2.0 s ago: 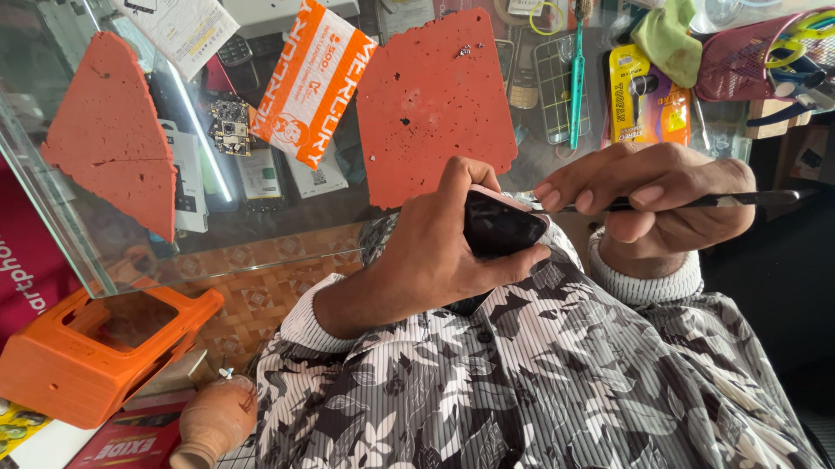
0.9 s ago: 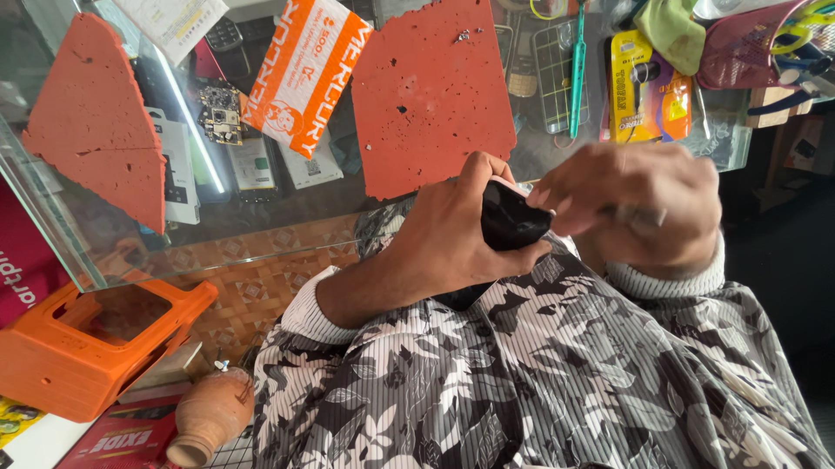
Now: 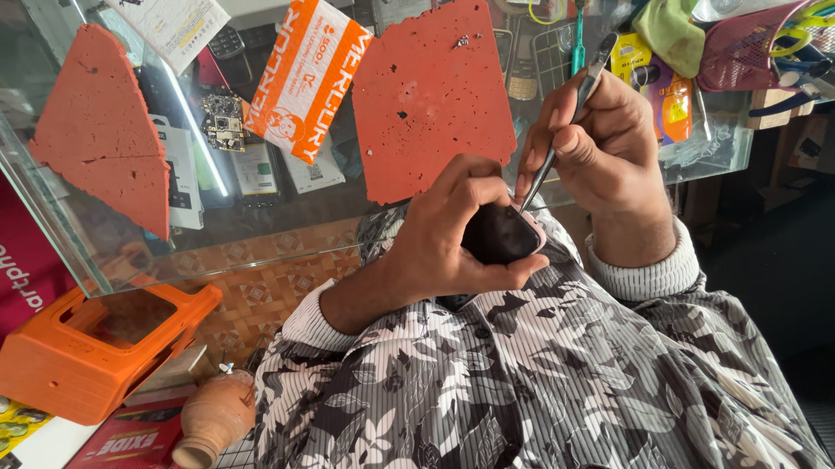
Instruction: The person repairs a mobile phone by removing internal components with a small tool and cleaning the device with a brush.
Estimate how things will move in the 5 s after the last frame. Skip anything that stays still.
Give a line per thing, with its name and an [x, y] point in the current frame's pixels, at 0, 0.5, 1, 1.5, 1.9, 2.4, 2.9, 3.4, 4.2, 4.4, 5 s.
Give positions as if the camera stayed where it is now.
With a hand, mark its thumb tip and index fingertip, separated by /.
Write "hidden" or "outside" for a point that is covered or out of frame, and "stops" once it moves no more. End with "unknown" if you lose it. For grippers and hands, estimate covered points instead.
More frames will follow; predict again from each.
pink smartphone with loose screen: [502, 234] [485, 236] [419, 185] [432, 122] [443, 122] [496, 122] [510, 123] [547, 177] [511, 139] stops
black metal tweezers: [566, 125] [547, 130] [537, 76] [515, 69] stops
left hand: [539, 265]/[505, 193] [521, 252]/[490, 203] [403, 124]/[374, 123] [405, 100]/[397, 85] [426, 147]/[411, 93] [472, 193]/[436, 129] [468, 211]/[429, 134] [488, 304]/[410, 203] [428, 186]/[356, 65] [420, 171]/[362, 46] [402, 156]/[409, 60]
right hand: [570, 137]/[565, 129] [549, 141]/[546, 131] [526, 94]/[539, 80] [470, 171]/[459, 108] [470, 191]/[462, 84] [497, 192]/[490, 85] [503, 195]/[507, 59] [505, 223]/[506, 118] [482, 203]/[520, 85] [466, 198]/[526, 88] [459, 194]/[543, 95]

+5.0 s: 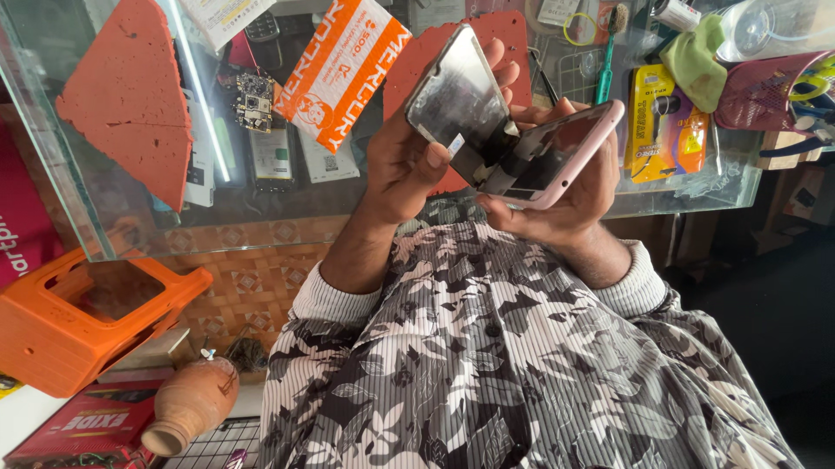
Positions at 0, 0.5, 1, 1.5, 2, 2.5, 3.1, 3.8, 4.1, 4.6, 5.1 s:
pink smartphone with loose screen: [548, 156] [573, 140] [601, 152] [593, 203] [627, 228] [616, 229] [569, 181] [545, 196] [529, 181] [513, 209] [511, 223]
left hand: [443, 154]/[461, 64] [473, 176]/[451, 55] [494, 195]/[464, 79] [467, 212]/[435, 90] [486, 254]/[451, 151] [481, 246]/[431, 130] [451, 165]/[449, 59] [436, 128]/[471, 50] [437, 95]/[476, 54] [431, 108]/[476, 72] [437, 134]/[472, 86]
right hand: [482, 200]/[579, 113] [503, 198]/[594, 93] [527, 203]/[596, 102] [500, 223]/[585, 115] [532, 252]/[632, 145] [525, 259]/[624, 146] [492, 215]/[584, 113] [473, 198]/[554, 129] [466, 190]/[560, 143] [515, 195]/[555, 171] [524, 195]/[558, 192]

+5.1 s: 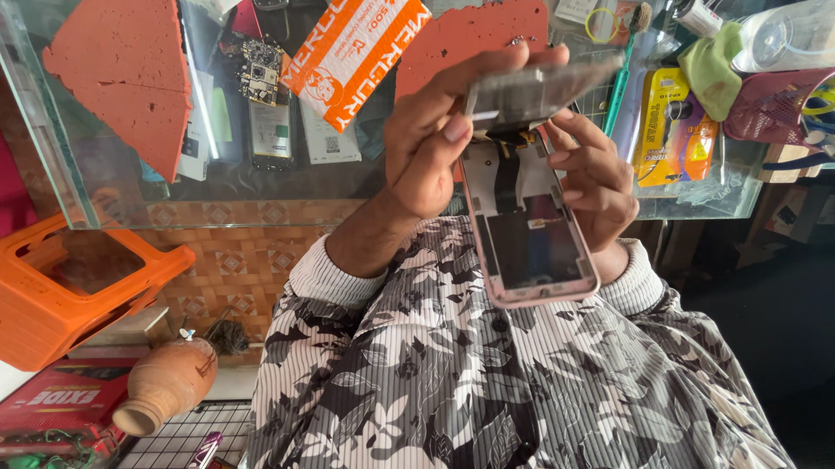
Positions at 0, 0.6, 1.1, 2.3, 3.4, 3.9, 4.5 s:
pink smartphone with loose screen: [526, 219] [521, 244] [531, 235] [538, 250] [564, 249] [545, 252] [505, 258]
left hand: [459, 122]/[501, 74] [459, 156]/[518, 94] [466, 140]/[513, 91] [484, 155]/[533, 115] [495, 154]/[531, 108] [466, 148]/[478, 107] [435, 130]/[437, 102]
right hand: [538, 192]/[573, 191] [584, 200]/[561, 136] [558, 202]/[582, 207] [578, 194]/[580, 199] [560, 211]/[598, 202] [572, 217]/[600, 212] [515, 219]/[594, 199]

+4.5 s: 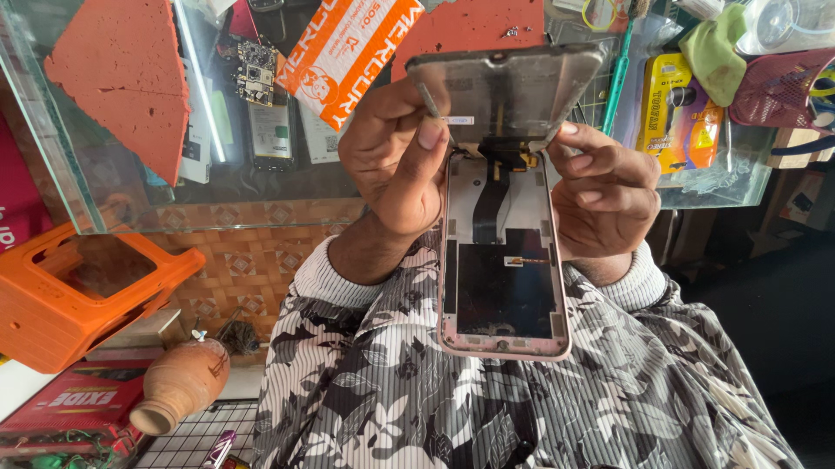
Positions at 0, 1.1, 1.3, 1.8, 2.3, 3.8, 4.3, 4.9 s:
pink smartphone with loose screen: [502, 254] [533, 242] [537, 237] [546, 227] [530, 238] [505, 228] [512, 228] [539, 224]
left hand: [429, 126]/[429, 97] [458, 123]/[468, 86] [457, 115]/[462, 81] [458, 112]/[463, 78] [447, 122]/[450, 84] [435, 101]/[442, 59] [438, 94]/[441, 57] [452, 110]/[453, 74]
right hand: [513, 214]/[592, 192] [513, 150]/[535, 134] [513, 148]/[532, 136] [507, 149]/[523, 126] [505, 161]/[528, 132] [505, 179]/[529, 140] [522, 185]/[601, 124] [527, 168]/[579, 126]

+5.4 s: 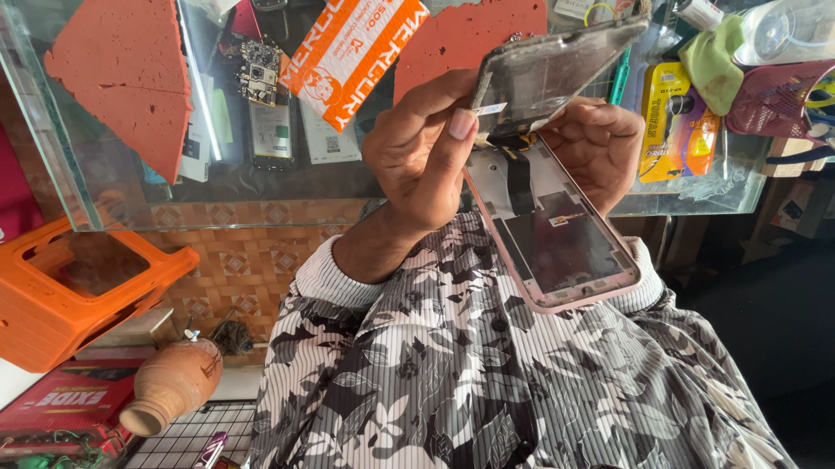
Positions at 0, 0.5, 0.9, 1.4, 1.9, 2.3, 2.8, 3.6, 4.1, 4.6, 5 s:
pink smartphone with loose screen: [548, 224] [554, 218] [555, 215] [558, 210] [561, 203] [565, 198] [575, 184] [554, 76] [545, 68] [534, 72] [506, 76]
left hand: [461, 115]/[469, 77] [461, 109]/[468, 66] [460, 108]/[468, 64] [462, 106]/[470, 64] [461, 112]/[474, 66] [431, 115]/[478, 97] [428, 119]/[481, 107] [438, 116]/[490, 84] [496, 104]/[491, 48] [486, 80]/[492, 35] [459, 50]/[468, 18]
right hand: [547, 176]/[591, 116] [546, 171]/[589, 117] [553, 167]/[592, 110] [565, 147]/[591, 112] [575, 136]/[590, 106] [549, 163]/[582, 112] [566, 153]/[588, 103] [538, 142]/[584, 106] [540, 140]/[578, 94] [543, 139]/[547, 121] [538, 140]/[529, 128]

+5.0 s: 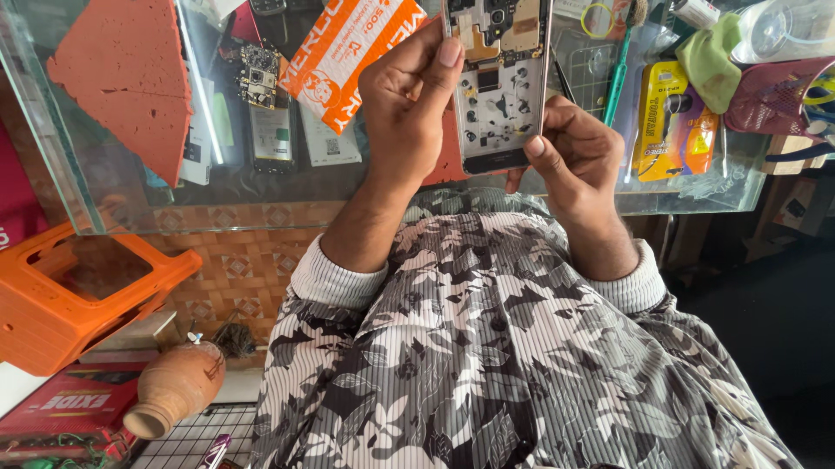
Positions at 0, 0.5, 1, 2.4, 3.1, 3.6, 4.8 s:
pink smartphone with loose screen: [500, 76] [496, 69] [496, 69] [461, 112] [467, 98] [472, 105] [463, 100]
black metal tweezers: [562, 82] [562, 82] [562, 82] [562, 82] [556, 99] [510, 151] [498, 152]
left hand: [453, 51]/[462, 19] [467, 85]/[477, 40] [465, 80]/[477, 60] [445, 94]/[427, 48] [443, 89]/[430, 51] [452, 94]/[440, 60] [445, 87]/[434, 57]
right hand: [533, 138]/[524, 126] [535, 128]/[527, 107] [521, 135]/[530, 120] [591, 94]/[600, 77] [549, 113]/[563, 102] [487, 146]/[490, 132] [470, 137]/[472, 129]

